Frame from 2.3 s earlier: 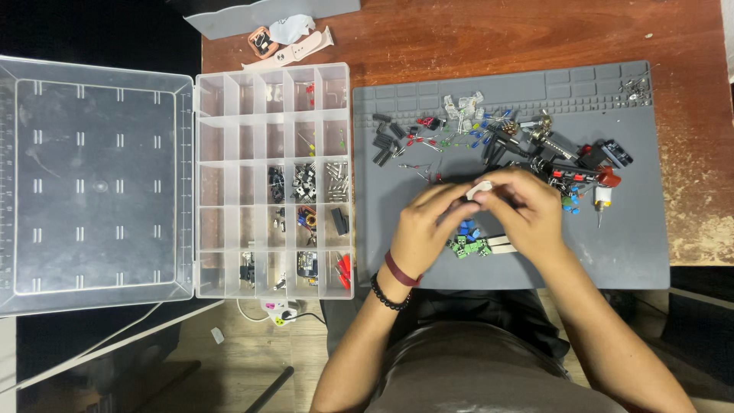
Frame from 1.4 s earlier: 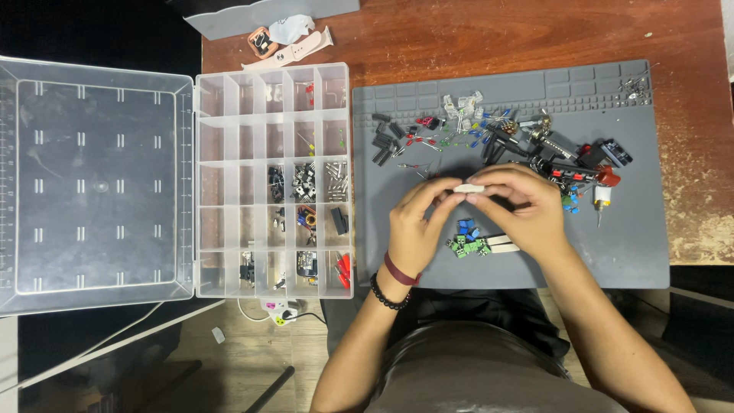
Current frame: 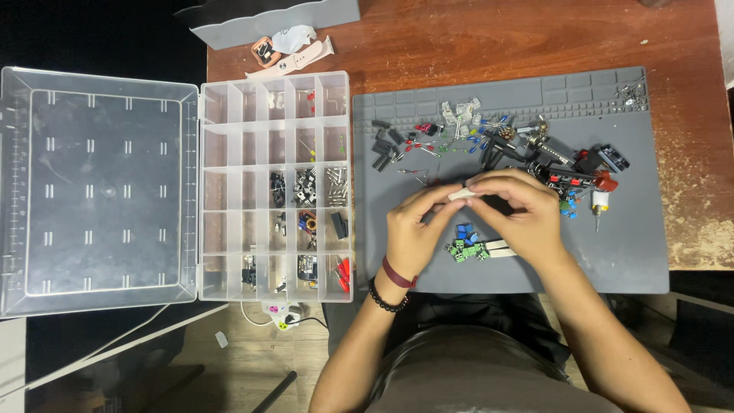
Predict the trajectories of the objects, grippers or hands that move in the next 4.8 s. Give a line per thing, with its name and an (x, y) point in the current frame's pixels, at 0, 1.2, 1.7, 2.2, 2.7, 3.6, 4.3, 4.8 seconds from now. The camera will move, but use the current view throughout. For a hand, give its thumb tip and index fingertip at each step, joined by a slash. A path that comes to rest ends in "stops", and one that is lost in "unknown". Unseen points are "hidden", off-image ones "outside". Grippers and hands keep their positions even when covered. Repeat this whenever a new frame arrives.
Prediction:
left hand: (462, 201)/(460, 185) (454, 198)/(455, 182) (453, 199)/(454, 183) (453, 198)/(455, 187) (459, 200)/(451, 188) (464, 205)/(458, 182) (446, 197)/(451, 175) (452, 198)/(458, 195)

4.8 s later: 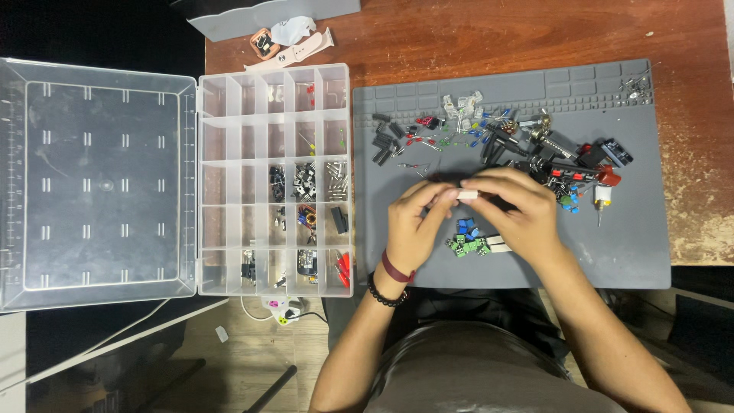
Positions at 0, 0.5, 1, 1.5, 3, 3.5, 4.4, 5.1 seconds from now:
left hand: (454, 192)/(459, 189) (459, 203)/(472, 178) (465, 199)/(466, 186) (461, 196)/(462, 181) (463, 198)/(456, 182) (460, 196)/(458, 179) (454, 197)/(448, 186) (460, 199)/(459, 185)
right hand: (464, 194)/(463, 182) (464, 197)/(462, 195) (462, 202)/(469, 171) (479, 181)/(469, 179) (466, 192)/(462, 183) stops

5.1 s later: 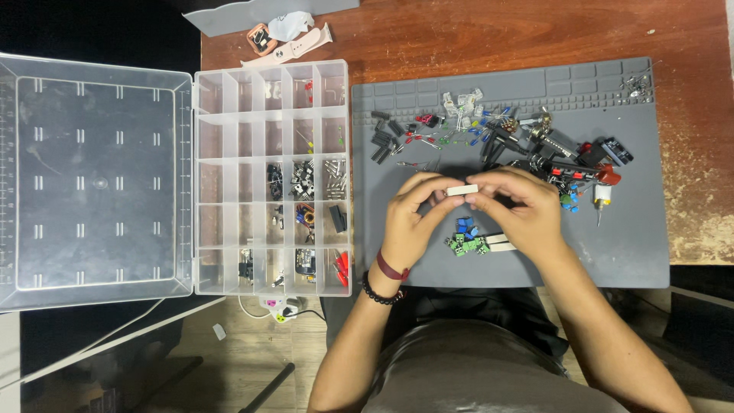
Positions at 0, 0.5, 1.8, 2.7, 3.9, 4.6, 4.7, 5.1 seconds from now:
white ceramic resistor: (462, 190) (460, 190) (462, 191) (440, 203) hidden hidden (238, 232) (251, 232)
white ceramic resistor: (495, 239) (495, 239) (495, 239) (495, 239) (499, 242) (503, 227) (503, 222) (501, 206)
white ceramic resistor: (502, 247) (502, 247) (502, 247) (502, 247) (503, 249) (504, 233) (502, 228) (497, 217)
left hand: (460, 199)/(459, 184) (460, 197)/(449, 183) (464, 203)/(458, 180) (438, 217)/(434, 200) (247, 240)/(255, 227) (249, 231)/(252, 220) (245, 230)/(244, 216) (458, 212)/(467, 190)
right hand: (467, 194)/(470, 183) (468, 194)/(473, 185) (471, 189)/(465, 182) (510, 181)/(490, 173) (505, 259)/(499, 243) (506, 241)/(500, 220) (507, 238)/(501, 217) (503, 211)/(500, 200)

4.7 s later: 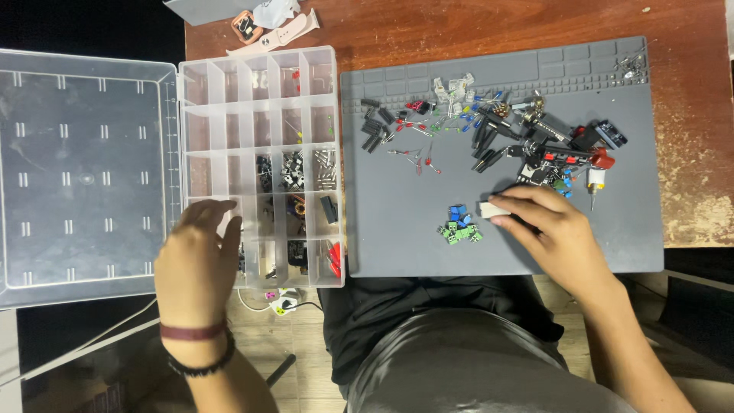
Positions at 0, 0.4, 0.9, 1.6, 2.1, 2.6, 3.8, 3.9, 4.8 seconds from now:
white ceramic resistor: (494, 206) (491, 191) (433, 157) (437, 153) (435, 153) (434, 156) (425, 159) stops
white ceramic resistor: (493, 213) (487, 202) (468, 187) (441, 164) hidden hidden hidden hidden hidden
left hand: (233, 221)/(232, 206) (446, 197)/(455, 174) (440, 165)/(432, 145) (423, 161)/(426, 146) (436, 162)/(427, 148) (425, 159)/(424, 146) (431, 165)/(425, 147) stops
right hand: (498, 223)/(492, 202) (494, 195)/(491, 184) (448, 154)/(437, 153) (458, 149)/(437, 138) (439, 161)/(436, 139) (432, 163)/(427, 151) (429, 164)/(435, 162) (430, 166)/(438, 160) (446, 154)/(435, 152)

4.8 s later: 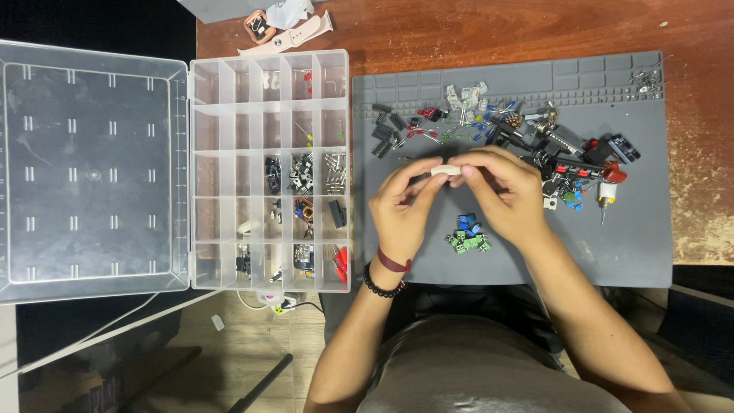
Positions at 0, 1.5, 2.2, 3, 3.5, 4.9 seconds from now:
white ceramic resistor: (446, 170) (451, 172) (459, 178) (448, 171) (461, 174) (455, 172)
left hand: (443, 174)/(436, 159) (441, 175)/(439, 166) (451, 181)/(462, 164) (443, 179)/(433, 153) (445, 181)/(458, 163) (448, 180)/(452, 159)
right hand: (462, 164)/(452, 162) (446, 184)/(450, 156) (455, 183)/(474, 171) (444, 181)/(452, 174) (447, 179)/(458, 183) (445, 180)/(452, 184)

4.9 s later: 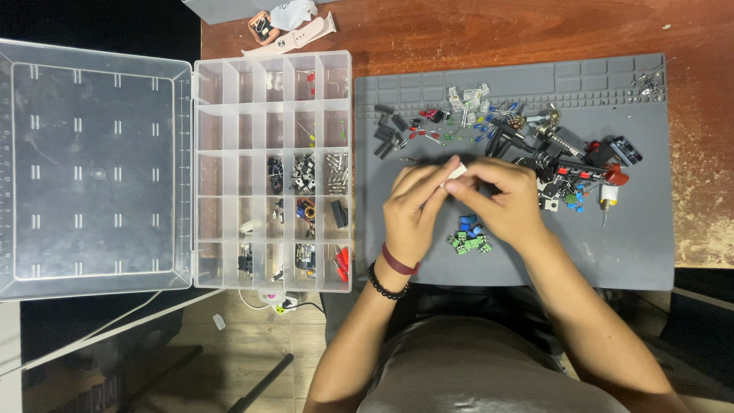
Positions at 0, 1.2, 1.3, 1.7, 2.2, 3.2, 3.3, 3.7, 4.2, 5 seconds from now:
white ceramic resistor: (455, 173) hidden hidden hidden hidden (254, 219) stops
white ceramic resistor: hidden (504, 214) (504, 214) (504, 214) (504, 214) (473, 165) (474, 163) (462, 168) (473, 169) (474, 169)
left hand: (448, 182)/(453, 161) (215, 235)/(202, 226) (231, 234)/(222, 221) (233, 235)/(230, 241) (232, 217)/(232, 208) (475, 167)/(473, 152) (473, 166)/(475, 147) (473, 170)/(472, 155) (473, 170)/(467, 147) (454, 163)/(469, 155)
right hand: (446, 182)/(453, 186) (526, 183)/(530, 184) (542, 188)/(545, 191) (538, 203)/(543, 210) (513, 224)/(523, 200) (475, 162)/(477, 157) (477, 163)/(477, 156) (474, 169)/(474, 168) (473, 168)/(476, 161) (477, 167)/(482, 156)

